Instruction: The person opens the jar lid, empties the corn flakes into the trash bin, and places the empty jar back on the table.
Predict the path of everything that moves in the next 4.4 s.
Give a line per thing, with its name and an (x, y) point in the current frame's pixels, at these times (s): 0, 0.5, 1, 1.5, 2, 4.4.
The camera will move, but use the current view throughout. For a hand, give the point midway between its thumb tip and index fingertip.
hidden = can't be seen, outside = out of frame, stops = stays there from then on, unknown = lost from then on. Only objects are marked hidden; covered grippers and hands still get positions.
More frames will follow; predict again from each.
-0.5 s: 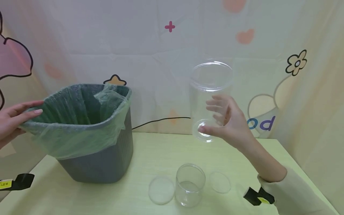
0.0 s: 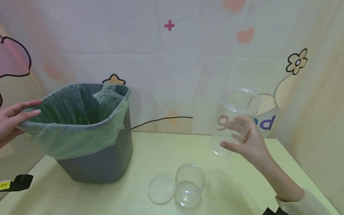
tall clear plastic jar: (234, 122) (247, 137) (251, 147) (250, 155) (248, 158) (249, 161)
left hand: (51, 106) (52, 107) (52, 107) (51, 107) (51, 107) (35, 102)
right hand: (224, 130) (237, 141) (240, 150) (242, 157) (242, 158) (279, 144)

